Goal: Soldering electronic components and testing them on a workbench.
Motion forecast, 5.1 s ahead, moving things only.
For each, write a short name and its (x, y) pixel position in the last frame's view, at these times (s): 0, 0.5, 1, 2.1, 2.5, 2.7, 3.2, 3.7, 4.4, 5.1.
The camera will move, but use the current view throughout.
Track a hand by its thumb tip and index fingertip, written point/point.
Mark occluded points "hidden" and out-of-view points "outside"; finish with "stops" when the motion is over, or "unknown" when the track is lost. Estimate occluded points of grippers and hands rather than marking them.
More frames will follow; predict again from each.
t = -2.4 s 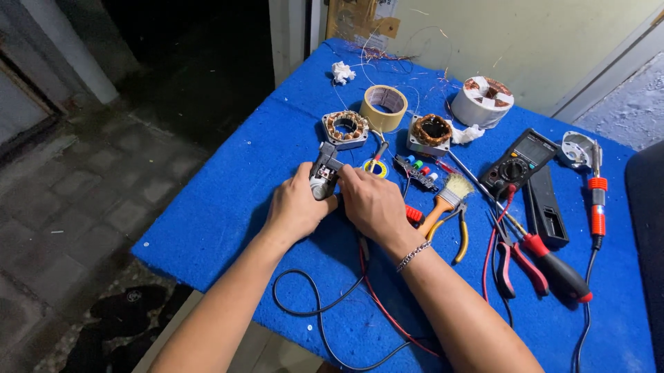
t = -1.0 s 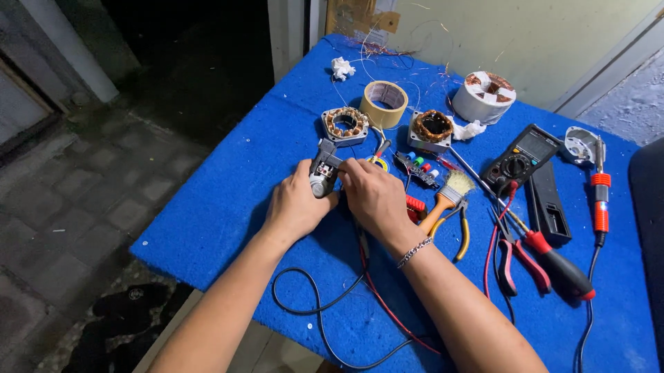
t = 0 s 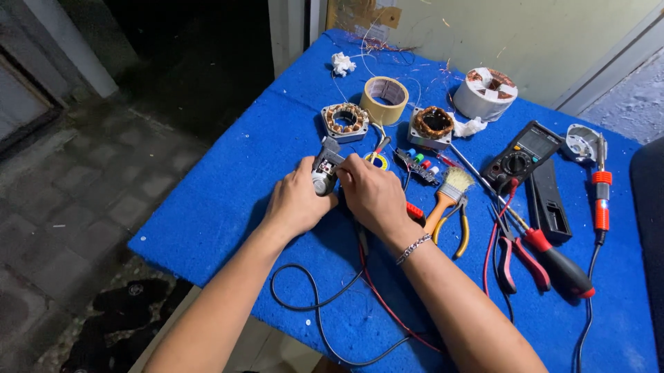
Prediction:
small black rectangular speaker: (321, 179) (320, 181) (321, 180) (319, 178) (319, 178) (318, 178) (319, 178) (320, 179) (319, 179) (299, 171)
red utility knife: (413, 210) (411, 212) (415, 212) (422, 213) (419, 211) (420, 210) (422, 208) (419, 206) (420, 205) (449, 213)
left hand: (333, 194)/(319, 167) (333, 193)/(318, 167) (332, 195)/(319, 168) (330, 194)/(317, 172) (330, 193)/(317, 171) (332, 193)/(317, 171) (332, 193)/(319, 170) (332, 194)/(319, 170) (334, 194)/(319, 168) (318, 177)/(291, 148)
right hand: (342, 171)/(347, 173) (340, 170)/(347, 171) (343, 172)/(347, 171) (342, 174)/(351, 175) (342, 172)/(348, 172) (342, 170)/(348, 170) (345, 166)/(350, 168) (343, 168)/(346, 169) (341, 167)/(346, 170) (350, 154)/(356, 143)

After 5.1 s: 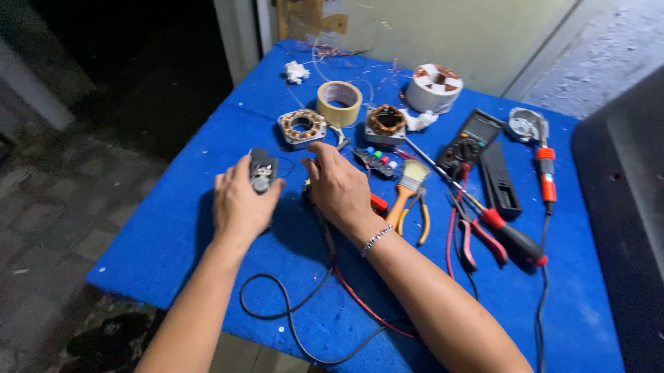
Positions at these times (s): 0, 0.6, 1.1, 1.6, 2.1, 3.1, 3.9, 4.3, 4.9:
small black rectangular speaker: (260, 181) (251, 201) stops
red utility knife: (378, 203) (376, 190) (323, 162) stops
orange soldering iron: (546, 168) (546, 168) (542, 165) (553, 173) (552, 168) (586, 161) (334, 177) (292, 202) (342, 172)
blue and yellow solder spool: (333, 167) (333, 167) (333, 167) (333, 167) (333, 167) (335, 163) (262, 214) (252, 231) (216, 172)
left hand: (279, 185)/(249, 160) (233, 161)/(234, 165) (231, 163)/(234, 167) (230, 163)/(233, 167) (235, 167)/(236, 168) (326, 176)/(328, 137) (284, 232)/(280, 184) (278, 246)/(268, 198) (239, 182)/(211, 157)
right hand: (305, 160)/(309, 148) (370, 145)/(378, 137) (588, 202)/(551, 186) (604, 198)/(562, 190) (593, 166)/(570, 175) (609, 166)/(603, 152) (310, 172)/(314, 157) (280, 208)/(269, 201) (352, 162)/(339, 163)

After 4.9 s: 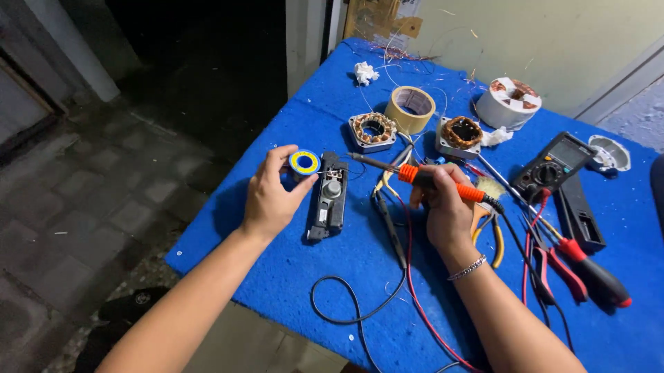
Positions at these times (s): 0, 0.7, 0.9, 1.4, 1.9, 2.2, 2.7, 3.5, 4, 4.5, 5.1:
orange soldering iron: (423, 178) (418, 185) (418, 184) (418, 186) (416, 187) (416, 188) (416, 189) (412, 189) stops
right hand: (440, 170)/(423, 169) (430, 173)/(415, 174) (431, 172)/(414, 174) (430, 174)/(414, 177) (427, 175)/(413, 179) (427, 177)/(413, 183) (425, 179)/(413, 182) (418, 183)/(409, 179) stops

